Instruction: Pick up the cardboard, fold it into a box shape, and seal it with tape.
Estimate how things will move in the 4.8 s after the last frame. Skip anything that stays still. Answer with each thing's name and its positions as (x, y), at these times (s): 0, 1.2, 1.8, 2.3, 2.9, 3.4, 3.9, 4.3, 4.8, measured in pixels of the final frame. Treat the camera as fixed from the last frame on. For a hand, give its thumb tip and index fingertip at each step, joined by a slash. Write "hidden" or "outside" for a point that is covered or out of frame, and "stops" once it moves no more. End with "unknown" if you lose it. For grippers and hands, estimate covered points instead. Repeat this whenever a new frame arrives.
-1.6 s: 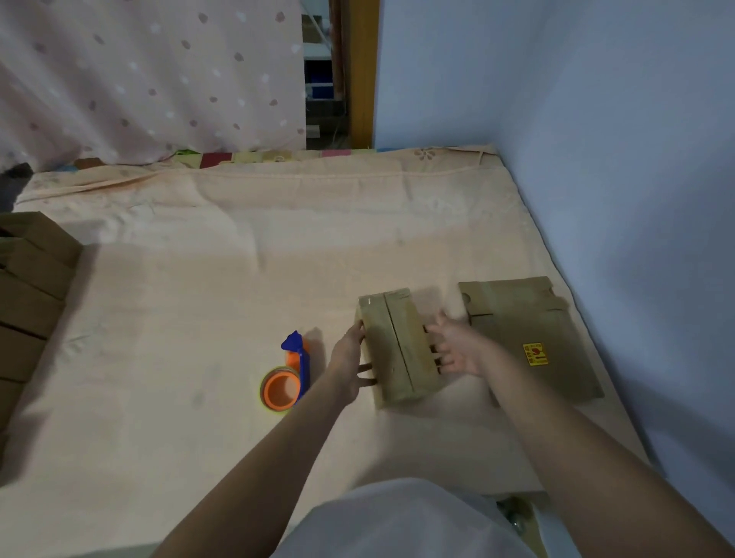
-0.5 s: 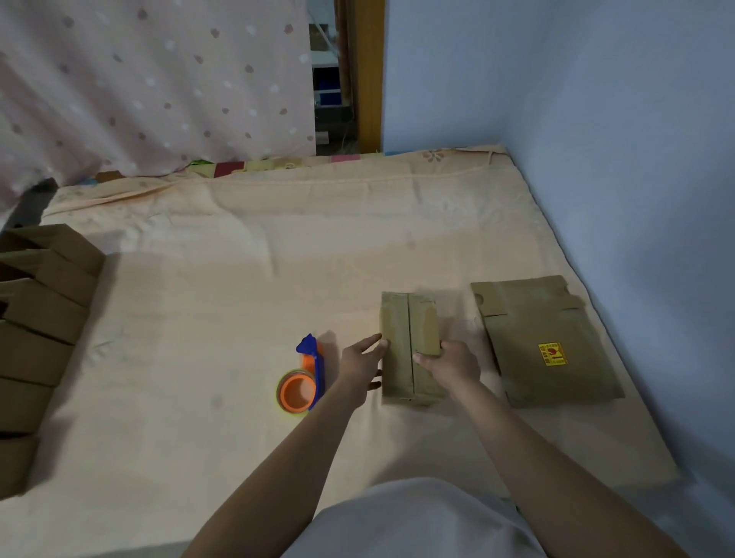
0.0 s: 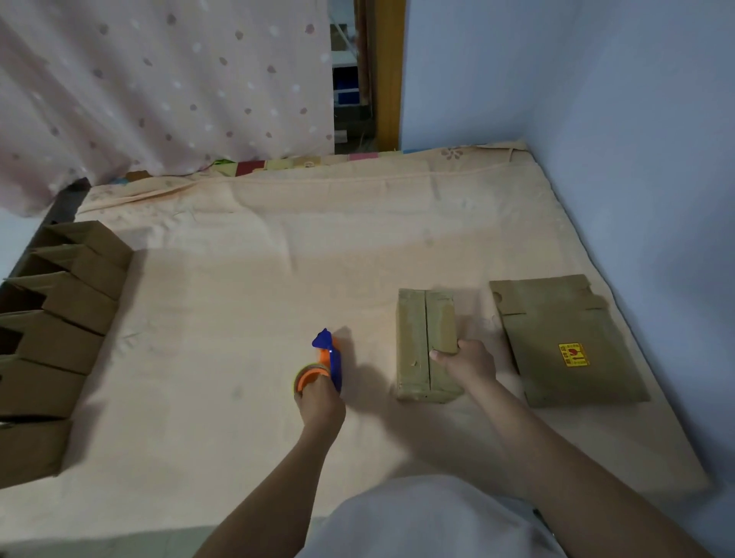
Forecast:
orange and blue tape dispenser: (322, 368) (344, 340) (378, 330) (381, 351) (379, 362) (374, 357) (375, 356) (382, 371) (380, 377)
left hand: (327, 396)/(331, 389) (335, 361)/(342, 340) (361, 348)/(368, 317) (367, 365)/(374, 336) (361, 373)/(368, 344) (365, 361)/(369, 341) (366, 365)/(370, 345) (367, 383)/(371, 367) (363, 385)/(367, 374)
right hand: (432, 349)/(441, 349) (431, 345)/(446, 354) (418, 317)/(403, 322) (430, 342)/(422, 334) (421, 349)/(418, 345) (421, 347)/(414, 343) (425, 342)/(415, 342) (431, 359)/(424, 358) (455, 368)/(449, 371)

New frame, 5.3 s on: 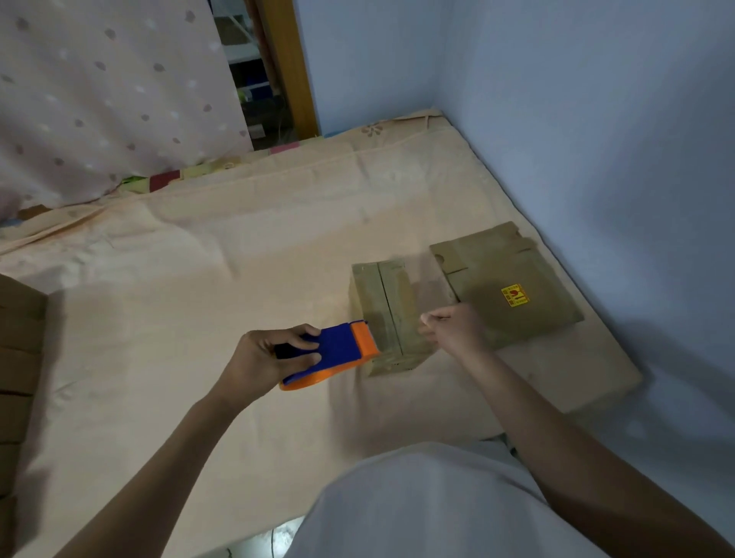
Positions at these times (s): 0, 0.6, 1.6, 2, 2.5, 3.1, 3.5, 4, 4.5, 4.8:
orange and blue tape dispenser: (327, 354) (319, 360) (333, 362) (334, 365) (330, 371) (329, 370) (324, 372) (293, 372) (293, 372) (309, 368)
left hand: (313, 360)/(316, 348) (304, 364)/(306, 352) (322, 368)/(325, 358) (323, 370)/(328, 360) (322, 380)/(323, 371) (319, 376)/(321, 372) (313, 373)/(318, 369) (280, 376)/(283, 372) (289, 368)/(293, 367) (318, 350)/(324, 350)
right hand: (424, 315)/(420, 320) (421, 324)/(423, 326) (429, 334)/(432, 336) (429, 337)/(431, 340) (430, 344)/(424, 345) (407, 336)/(423, 351) (389, 347)/(415, 347) (397, 348)/(424, 349) (396, 346)/(420, 346) (396, 346)/(417, 342)

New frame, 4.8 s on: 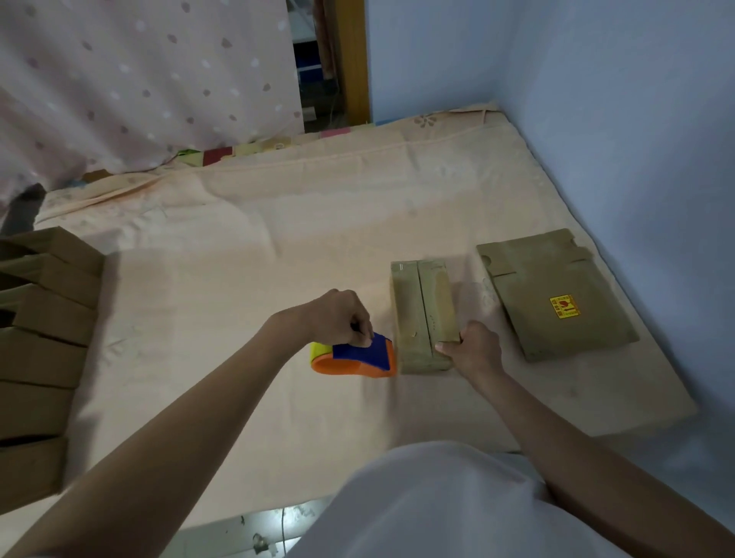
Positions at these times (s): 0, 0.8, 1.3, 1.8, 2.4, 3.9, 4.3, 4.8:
orange and blue tape dispenser: (353, 356) (322, 344) (329, 354) stops
left hand: (363, 338)/(368, 340) (337, 372)/(346, 362) (394, 350)/(386, 346) (389, 363)/(388, 351) (392, 351)/(393, 347) (404, 368)/(406, 349) (405, 372)/(410, 349) (416, 362)/(409, 351)
right hand: (438, 344)/(460, 343) (438, 344)/(460, 343) (438, 343)/(461, 341) (437, 343)/(461, 341) (439, 343)/(462, 344) (462, 361)/(450, 322) (464, 360)/(451, 319) (443, 361)/(448, 320)

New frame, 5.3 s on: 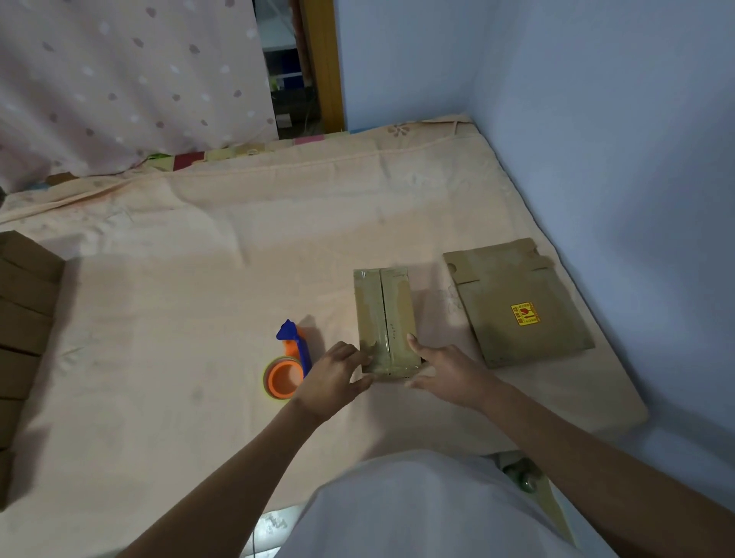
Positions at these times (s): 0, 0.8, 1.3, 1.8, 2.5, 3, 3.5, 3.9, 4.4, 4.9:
left hand: (375, 373)/(366, 363) (373, 367)/(366, 361) (370, 364)/(365, 364) (357, 310)/(363, 310) (356, 288)/(349, 293) (343, 326)/(327, 302) (372, 300)/(370, 295) (359, 325)/(352, 328) (351, 322)/(347, 325) (294, 386)/(301, 377)
right hand: (406, 377)/(409, 326) (421, 362)/(411, 333) (415, 363)/(408, 334) (425, 393)/(417, 389) (430, 343)/(426, 340) (428, 295)/(435, 290) (400, 333)/(395, 327) (386, 319)/(383, 313) (388, 324)/(388, 315) (390, 324)/(392, 315)

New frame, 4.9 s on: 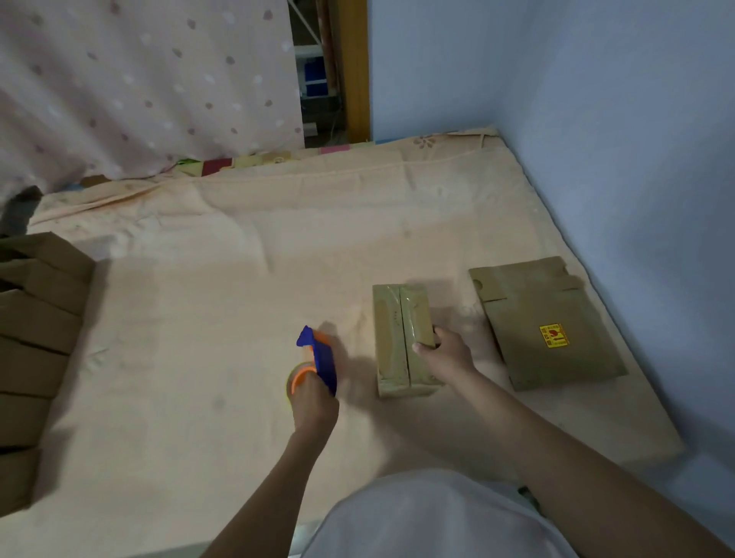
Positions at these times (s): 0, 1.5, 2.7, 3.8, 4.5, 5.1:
orange and blue tape dispenser: (314, 369) (352, 347) (371, 410) (334, 400) stops
left hand: (317, 399)/(324, 391) (322, 374)/(330, 340) (332, 436)/(348, 412) (298, 423)/(328, 395) (307, 424)/(333, 396) (309, 425)/(336, 400)
right hand: (417, 342)/(419, 332) (399, 314)/(388, 321) (448, 391)/(446, 387) (444, 385)/(444, 388) (418, 373)/(438, 379) (403, 377)/(435, 335)

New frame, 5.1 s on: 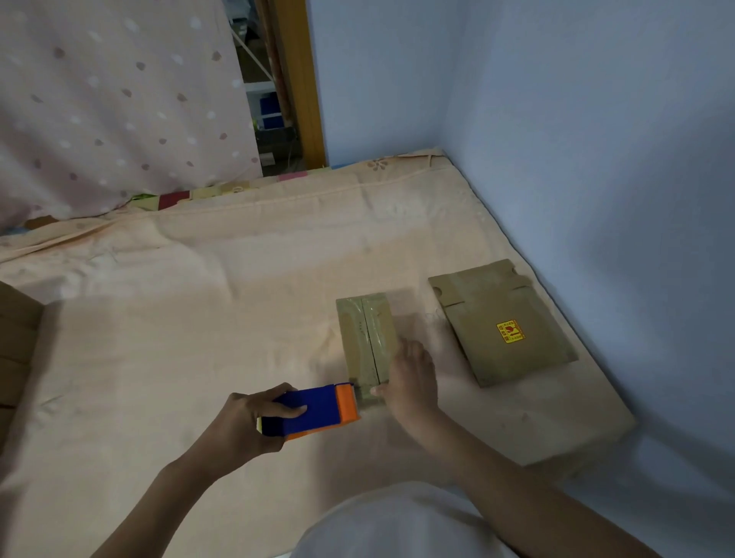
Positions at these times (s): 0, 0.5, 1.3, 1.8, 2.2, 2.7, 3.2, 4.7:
orange and blue tape dispenser: (308, 411) (305, 409) (272, 407) (302, 400) (304, 393) (262, 361) (279, 389) (279, 389)
left hand: (281, 444)/(306, 414) (280, 440)/(304, 411) (246, 437)/(272, 408) (311, 397)/(323, 379) (312, 381)/(322, 368) (268, 394)/(281, 375) (338, 382)/(346, 395) (351, 402)/(356, 378)
right hand: (372, 384)/(399, 340) (358, 389)/(361, 337) (359, 389)/(360, 337) (356, 388)/(360, 338) (354, 389)/(359, 339) (358, 387)/(361, 340) (414, 353)/(416, 345) (404, 394)/(393, 360)

